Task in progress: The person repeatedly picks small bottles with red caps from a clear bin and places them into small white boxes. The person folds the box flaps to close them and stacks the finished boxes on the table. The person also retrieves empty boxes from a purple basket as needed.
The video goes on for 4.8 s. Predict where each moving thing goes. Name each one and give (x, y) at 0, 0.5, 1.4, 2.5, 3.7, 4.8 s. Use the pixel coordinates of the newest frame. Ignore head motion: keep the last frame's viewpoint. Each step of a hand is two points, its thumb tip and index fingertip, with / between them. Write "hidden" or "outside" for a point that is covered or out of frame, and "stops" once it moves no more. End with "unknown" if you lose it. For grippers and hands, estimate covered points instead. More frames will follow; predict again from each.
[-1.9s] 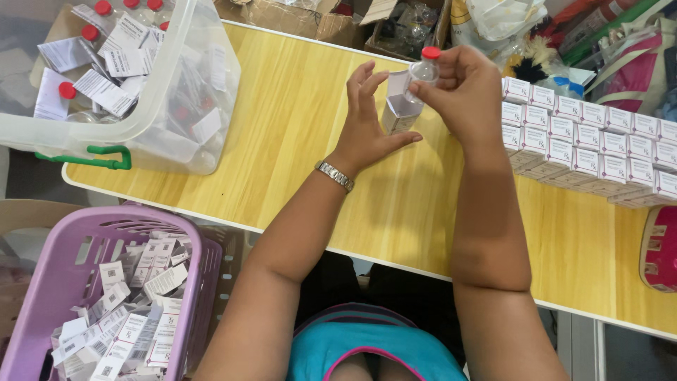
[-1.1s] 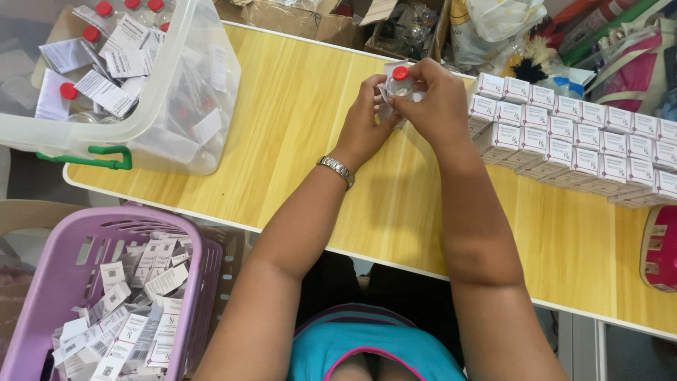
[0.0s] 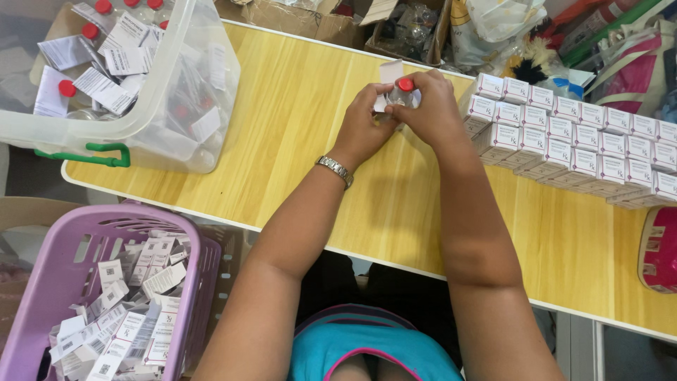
small white carton: (395, 106) (397, 108) (398, 106) (436, 136) (468, 140) (468, 140)
left hand: (399, 116)/(390, 88) (399, 119)/(388, 91) (393, 116)/(382, 84) (425, 147)/(419, 128) (442, 103)/(424, 73) (442, 155)/(414, 127)
right hand: (388, 110)/(403, 85) (408, 120)/(405, 79) (401, 98)/(410, 60) (432, 311)/(428, 324) (406, 287)/(389, 287) (519, 175)/(542, 144)

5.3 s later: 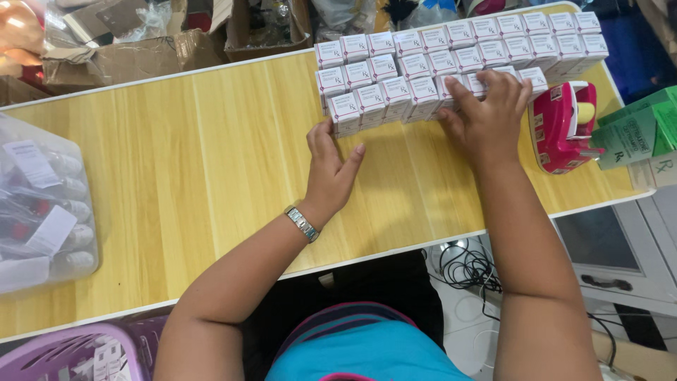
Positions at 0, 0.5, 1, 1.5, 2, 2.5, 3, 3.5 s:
small white carton: (345, 112) (351, 110) (352, 106) (349, 106) (356, 104) (347, 103) (335, 148) (335, 148)
rows of closed white cartons: (458, 69) (462, 68) (463, 62) (461, 65) (459, 61) (426, 88) (307, 176) (307, 176)
left hand: (362, 148)/(332, 118) (371, 148)/(333, 108) (374, 151)/(346, 108) (373, 150)/(343, 107) (380, 157)/(349, 107) (366, 155)/(342, 109) outside outside
right hand: (441, 118)/(450, 88) (427, 115)/(439, 85) (402, 98)/(425, 64) (391, 101)/(414, 68) (396, 105)/(411, 71) (360, 138)/(357, 111) (193, 288)/(169, 279) (128, 286)/(108, 275)

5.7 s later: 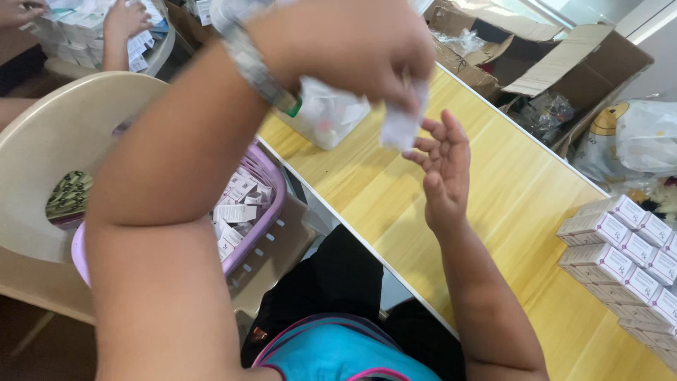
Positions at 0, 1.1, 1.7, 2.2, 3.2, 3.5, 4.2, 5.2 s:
folded white paper leaflet: (403, 119) (440, 135) (444, 152) (448, 165) stops
small clear bottle with red cap: hidden hidden (452, 160) (435, 175) stops
small white carton: hidden hidden hidden hidden (451, 138) (562, 128) (577, 190) (586, 187)
right hand: (422, 170)/(440, 126) (438, 140)/(443, 141) (437, 162)/(434, 148) (476, 137)/(467, 140) (508, 125)/(502, 124) (585, 174)/(589, 139) (557, 216)/(599, 205) (566, 220)/(584, 205)

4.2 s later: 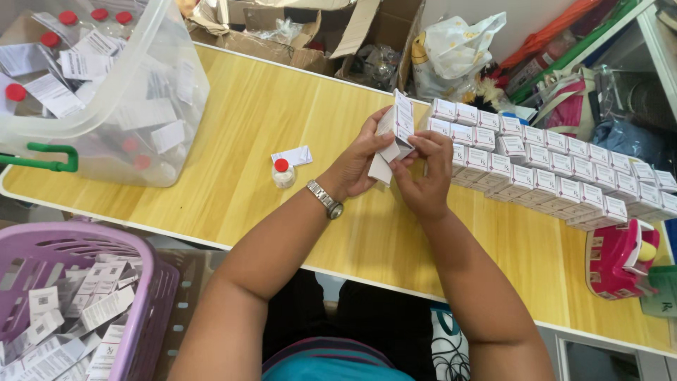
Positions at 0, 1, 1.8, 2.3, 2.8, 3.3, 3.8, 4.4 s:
small white carton: (395, 132) (397, 127) (395, 119) (391, 120) (397, 123) (383, 107) (388, 121) (393, 122)
left hand: (388, 133)/(395, 109) (401, 134)/(386, 96) (401, 136)/(361, 84) (378, 120)/(363, 90) (383, 126)/(380, 93) (389, 132)/(358, 72) (394, 147)/(373, 87) (392, 158)/(380, 92)
right hand: (393, 162)/(414, 138) (399, 162)/(406, 143) (421, 159)/(424, 144) (428, 163)/(433, 144) (410, 158)/(422, 147) (420, 182)/(434, 147) (395, 168)/(413, 147) (403, 167)/(409, 167)

